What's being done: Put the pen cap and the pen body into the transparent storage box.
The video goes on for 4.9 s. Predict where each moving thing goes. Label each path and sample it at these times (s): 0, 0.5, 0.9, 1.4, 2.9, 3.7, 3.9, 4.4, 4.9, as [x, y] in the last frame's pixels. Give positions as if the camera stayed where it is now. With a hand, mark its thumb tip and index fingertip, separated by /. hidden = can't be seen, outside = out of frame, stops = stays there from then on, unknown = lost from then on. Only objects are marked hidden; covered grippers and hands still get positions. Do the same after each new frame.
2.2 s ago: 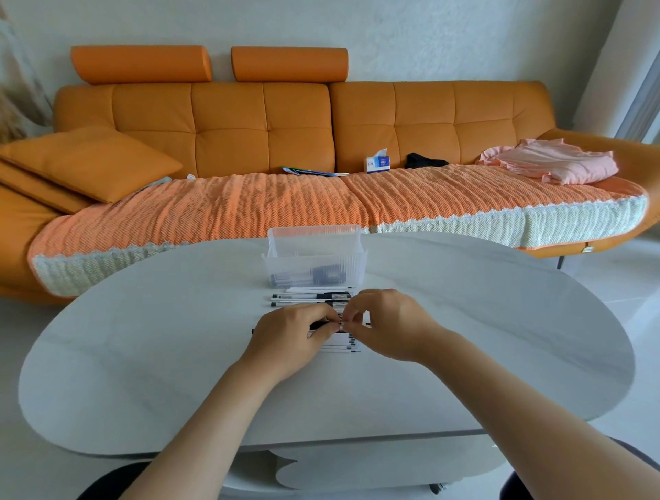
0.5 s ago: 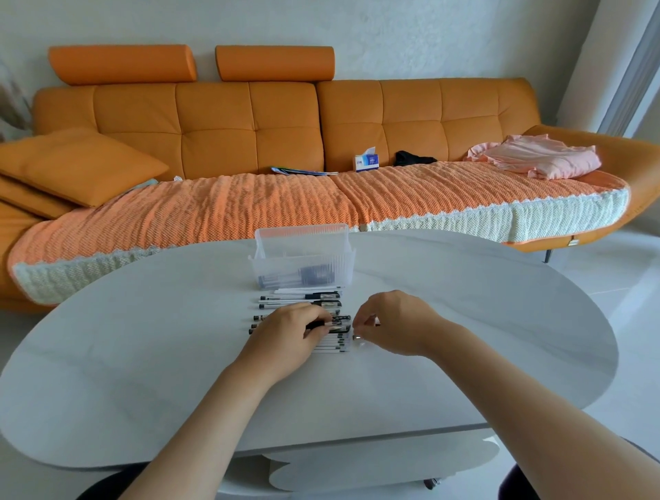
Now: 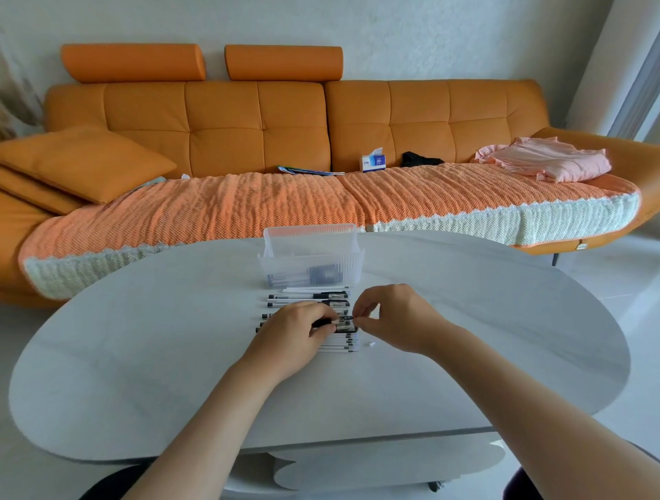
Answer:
clear pen body with black grip: [318, 323] [319, 325] [320, 323] [322, 322] [323, 312] [325, 314] [326, 315] [326, 318] [313, 301]
clear pen cap with black clip: hidden hidden hidden hidden [379, 324] [364, 310] [358, 312] [351, 316] [341, 301]
left hand: [333, 322]/[338, 316] [340, 326]/[344, 319] [337, 325]/[335, 321] [340, 326]/[339, 321] [331, 317]/[339, 302] [328, 314]/[340, 304] [332, 318]/[343, 305] [331, 319]/[339, 314] [315, 299]/[316, 297]
right hand: [358, 318]/[355, 317] [343, 325]/[343, 322] [343, 321]/[341, 318] [345, 317]/[349, 324] [383, 296]/[367, 295] [362, 312]/[360, 307] [356, 318]/[353, 311] [347, 320]/[351, 332] [338, 301]/[323, 297]

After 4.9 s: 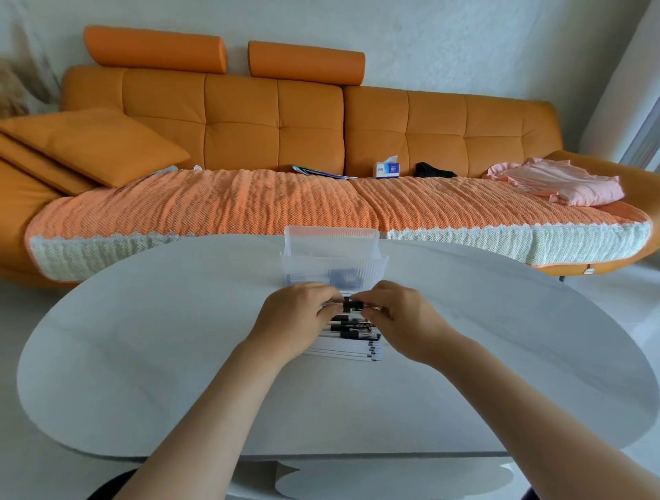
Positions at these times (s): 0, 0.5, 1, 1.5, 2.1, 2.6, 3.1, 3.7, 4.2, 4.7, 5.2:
clear pen body with black grip: [338, 304] [334, 250] hidden hidden hidden hidden hidden hidden hidden hidden hidden
tiny white refill protector: [392, 336] [392, 336] [392, 336] [392, 336] hidden hidden [373, 334] [369, 329] [367, 330] hidden hidden
thin white pen refill: hidden hidden hidden hidden hidden [353, 339] [351, 336] [349, 331] [351, 332] [354, 336] [356, 360]
left hand: [341, 303]/[341, 300] [311, 283]/[306, 248] [319, 287]/[308, 246] [337, 298]/[337, 269] [358, 356]/[353, 352] [353, 340]/[353, 340] [349, 334]/[354, 331] [347, 329]/[353, 328] [348, 329]/[355, 327] [352, 335]/[360, 335] [362, 358]/[364, 355]
right hand: [364, 307]/[349, 301] [360, 239]/[346, 238] [341, 254]/[334, 262] [374, 287]/[362, 289] [400, 331]/[396, 333] [397, 334]/[393, 338] [381, 332]/[375, 329] [376, 326]/[373, 327] [372, 328]/[367, 330] [372, 331]/[380, 343] [384, 323]/[381, 325]

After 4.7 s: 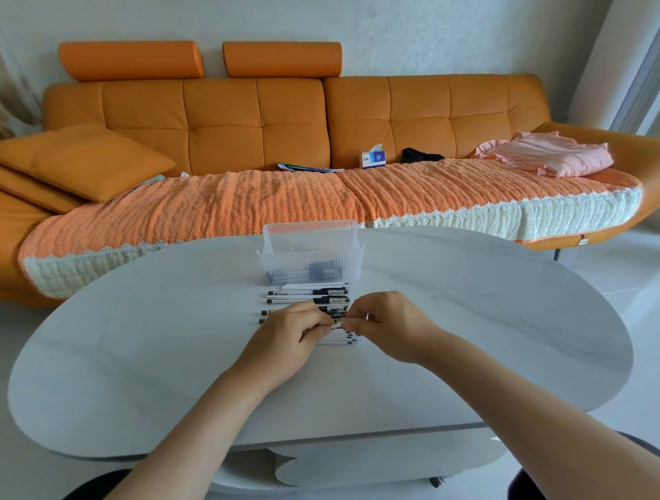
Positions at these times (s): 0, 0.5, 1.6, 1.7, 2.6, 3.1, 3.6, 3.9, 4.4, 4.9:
thin white pen refill: [329, 326] [333, 349] hidden hidden hidden hidden hidden hidden hidden hidden
clear pen cap with black clip: hidden hidden [343, 314] [350, 315] hidden hidden hidden hidden [371, 319] hidden
left hand: [327, 326]/[335, 325] [338, 347]/[340, 344] [323, 321]/[323, 311] [326, 322]/[327, 314] [329, 326]/[325, 317] [330, 320]/[322, 312] [330, 319]/[330, 316] [328, 317]/[322, 316] [321, 315]/[322, 308] [326, 318]/[329, 308]
right hand: [345, 320]/[353, 331] [360, 311]/[358, 314] [352, 309]/[348, 309] [348, 317]/[339, 310] [343, 318]/[344, 325] [335, 310]/[344, 321] [344, 311]/[348, 321] [334, 310]/[342, 318] [368, 319]/[369, 313] [352, 305]/[341, 299]

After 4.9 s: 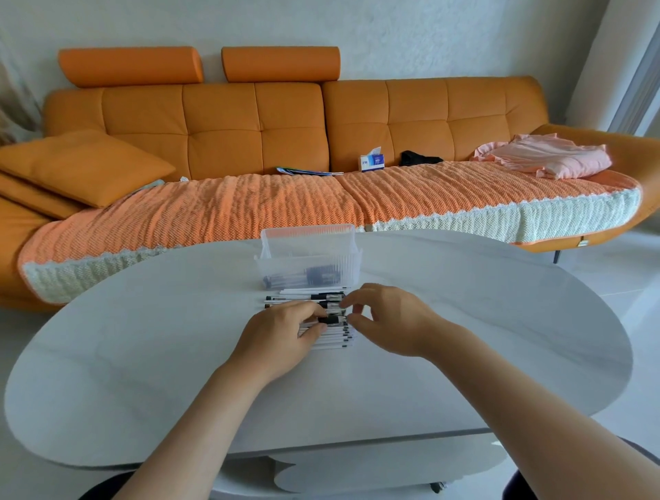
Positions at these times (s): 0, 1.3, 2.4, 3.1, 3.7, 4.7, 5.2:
clear pen body with black grip: [316, 321] [317, 324] [271, 310] [304, 336] [302, 334] [305, 333] [297, 312]
left hand: [323, 323]/[326, 313] [326, 323]/[323, 328] [283, 311]/[282, 307] [320, 336]/[322, 331] [320, 344]/[321, 326] [320, 339]/[323, 323] [307, 315]/[312, 298]
right hand: [349, 310]/[339, 304] [334, 332]/[336, 317] [373, 307]/[371, 315] [375, 316]/[371, 314] [363, 310]/[361, 310] [359, 284]/[361, 289] [362, 277]/[364, 283]

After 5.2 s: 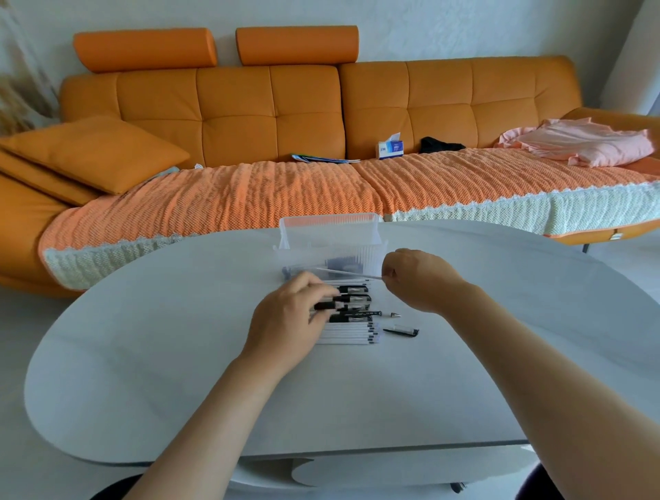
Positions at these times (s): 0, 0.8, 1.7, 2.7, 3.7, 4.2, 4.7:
clear pen body with black grip: [320, 306] [290, 289] [286, 293] [319, 312] [327, 313] stops
small silver pen tip: [392, 314] [392, 314] [392, 314] [392, 314] [392, 314] [392, 314] [376, 301]
thin white pen refill: [348, 273] [342, 283] [340, 283] [340, 307] hidden hidden hidden
left hand: [330, 309]/[336, 291] [297, 282]/[305, 283] [301, 290]/[306, 287] [340, 311]/[342, 307] [344, 311]/[345, 312] [348, 313]/[352, 308] [350, 310]/[352, 307]
right hand: [389, 270]/[390, 276] [386, 278]/[373, 284] [382, 277]/[370, 281] [348, 309]/[347, 306] [401, 297]/[399, 299] [403, 296]/[389, 300] [378, 300]/[378, 298]

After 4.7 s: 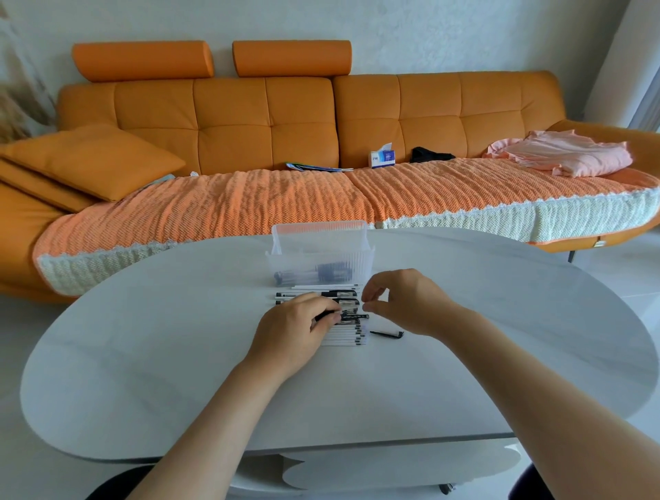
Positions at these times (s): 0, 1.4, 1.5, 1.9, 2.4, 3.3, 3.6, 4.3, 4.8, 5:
clear pen body with black grip: [320, 315] [325, 315] [324, 315] [324, 314] [324, 316] [322, 312] [331, 314] [335, 316] stops
clear pen cap with black clip: [387, 334] [387, 334] [387, 334] [387, 334] [387, 334] [387, 334] [385, 333] [367, 312] stops
small silver pen tip: [363, 305] [348, 312] [348, 312] [349, 314] [347, 315] hidden hidden hidden hidden hidden
right hand: [364, 303]/[364, 302] [341, 318]/[343, 307] [347, 319]/[347, 305] [344, 320]/[347, 311] [348, 317]/[350, 313] [379, 310]/[379, 314] [384, 330]/[382, 326] [358, 317]/[354, 312] [352, 310]/[356, 324] [354, 314]/[358, 330]

